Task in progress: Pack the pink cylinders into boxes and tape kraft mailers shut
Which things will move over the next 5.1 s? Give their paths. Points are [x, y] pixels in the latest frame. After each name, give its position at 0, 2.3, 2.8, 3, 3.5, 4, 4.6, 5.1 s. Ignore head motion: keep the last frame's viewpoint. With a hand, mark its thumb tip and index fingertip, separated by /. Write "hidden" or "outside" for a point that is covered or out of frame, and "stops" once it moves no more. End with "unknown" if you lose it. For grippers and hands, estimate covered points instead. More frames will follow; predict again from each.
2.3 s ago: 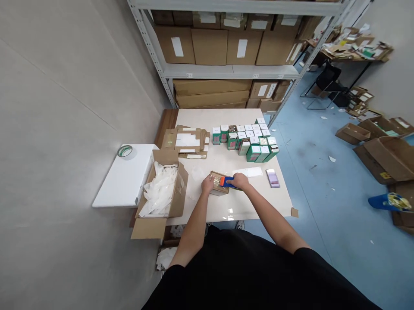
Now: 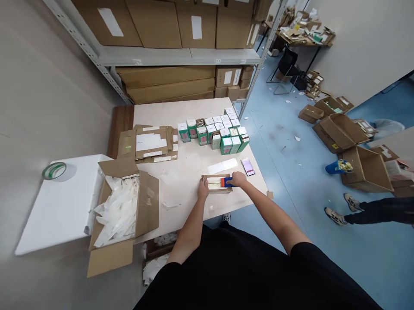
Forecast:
small kraft mailer box: [216, 183] [208, 180] [208, 181] [208, 181] [205, 183] [196, 183] stops
orange and blue tape dispenser: [228, 183] [231, 178] [239, 182] [240, 185] stops
left hand: [206, 180]/[203, 178] [201, 173]/[198, 172] [201, 173]/[197, 172] [201, 174]/[197, 172] [199, 178]/[192, 171] [194, 187]/[191, 183] [218, 168]/[217, 163] [217, 165]/[217, 166]
right hand: [228, 184]/[234, 179] [229, 178]/[235, 175] [237, 188]/[239, 186] [235, 186]/[236, 184] [215, 177]/[215, 176] [210, 180]/[211, 173] [228, 173]/[225, 166] [228, 166]/[225, 162]

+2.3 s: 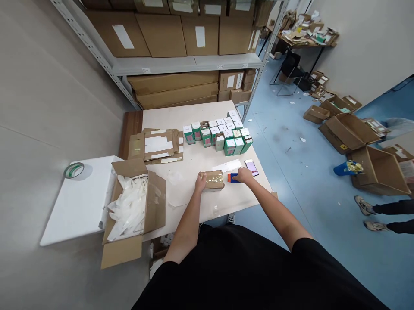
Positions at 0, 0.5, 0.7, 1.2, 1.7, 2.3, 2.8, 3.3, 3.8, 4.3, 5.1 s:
small kraft mailer box: [212, 180] [213, 180] [212, 181] [209, 183] [200, 183] [201, 186] stops
orange and blue tape dispenser: [235, 177] [243, 182] [243, 185] stops
white shipping label: [220, 168] [220, 168] [220, 168] [220, 168] [220, 168] [224, 166] [224, 167] [211, 167] [209, 165] [193, 162] [190, 166]
left hand: [205, 173]/[202, 172] [205, 173]/[202, 172] [205, 173]/[201, 172] [203, 178]/[197, 171] [199, 187]/[196, 182] [222, 169]/[220, 164] [221, 165]/[221, 166] [210, 163]/[210, 165] [207, 164]/[205, 165] [193, 167]/[194, 169] [190, 172]/[191, 172]
right hand: [233, 178]/[239, 174] [241, 187]/[242, 185] [239, 186]/[240, 184] [219, 176]/[219, 176] [214, 180]/[215, 173] [232, 174]/[228, 167] [232, 166]/[229, 162] [234, 161]/[231, 161] [214, 169]/[215, 171] [207, 174]/[206, 175] [205, 176]/[205, 176]

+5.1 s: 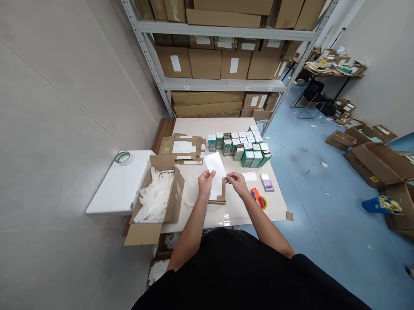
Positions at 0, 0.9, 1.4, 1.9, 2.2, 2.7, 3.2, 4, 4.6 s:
white shipping label: [215, 166] [225, 179] [236, 179] [239, 182] [216, 190] [114, 284] outside [111, 285] [217, 188]
label backing paper: hidden hidden hidden hidden [225, 187] [169, 235] [149, 270] hidden hidden
left hand: [215, 170]/[215, 172] [225, 175]/[227, 176] [234, 176]/[234, 177] [239, 180]/[238, 181] [206, 191]/[207, 192] [102, 303]/[116, 291] outside [126, 286]/[129, 283] [214, 202]/[207, 197]
right hand: [227, 177]/[226, 177] [230, 178]/[229, 180] [241, 178]/[239, 180] [243, 179]/[242, 182] [230, 187]/[233, 189] [172, 239]/[174, 232] [154, 267]/[152, 267] [131, 277]/[140, 278] [221, 195]/[221, 197]

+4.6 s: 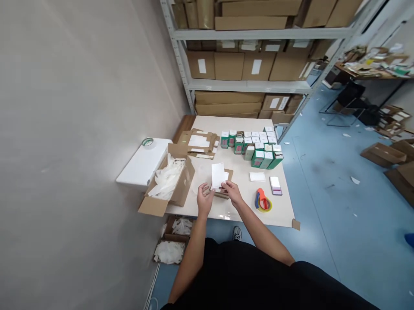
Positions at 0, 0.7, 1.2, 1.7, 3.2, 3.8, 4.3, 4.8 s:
small kraft mailer box: [224, 183] [224, 183] [222, 180] [222, 180] [208, 172] [204, 180] [158, 249] outside
white shipping label: [218, 176] [224, 177] [224, 183] [225, 184] hidden hidden hidden hidden
left hand: [214, 188]/[208, 183] [219, 182]/[216, 182] [219, 188]/[218, 187] [219, 190]/[219, 188] [207, 180]/[204, 172] [207, 190]/[193, 184] [171, 266]/[149, 268] outside

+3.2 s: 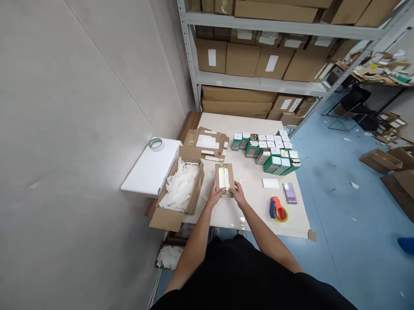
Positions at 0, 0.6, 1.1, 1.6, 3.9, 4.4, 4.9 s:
small kraft mailer box: [224, 179] [223, 191] [183, 277] outside outside outside outside
left hand: [225, 189]/[219, 179] [230, 203]/[212, 194] [202, 301]/[173, 301] outside outside outside unknown
right hand: [230, 189]/[232, 181] [238, 198]/[233, 188] [208, 279]/[196, 263] outside outside outside unknown

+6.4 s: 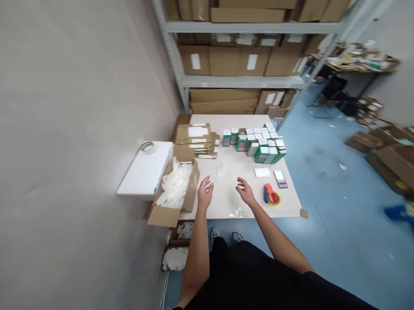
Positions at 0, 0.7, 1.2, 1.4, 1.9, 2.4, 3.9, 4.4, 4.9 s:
orange and blue tape dispenser: [271, 195] [273, 191] [274, 190] [280, 179] [292, 179] [282, 182] [147, 174] [143, 173] [143, 173]
left hand: [212, 183]/[209, 176] [244, 182]/[242, 178] [258, 182]/[256, 179] [263, 176]/[261, 173] [287, 170]/[283, 171] [288, 159]/[286, 161] [85, 234]/[85, 225] unknown
right hand: [237, 186]/[237, 177] [264, 194]/[267, 192] [269, 194]/[271, 191] [276, 186]/[275, 184] [284, 187]/[280, 179] [280, 189]/[276, 184] [149, 182]/[148, 177] [149, 180]/[147, 173] [229, 160]/[231, 151]

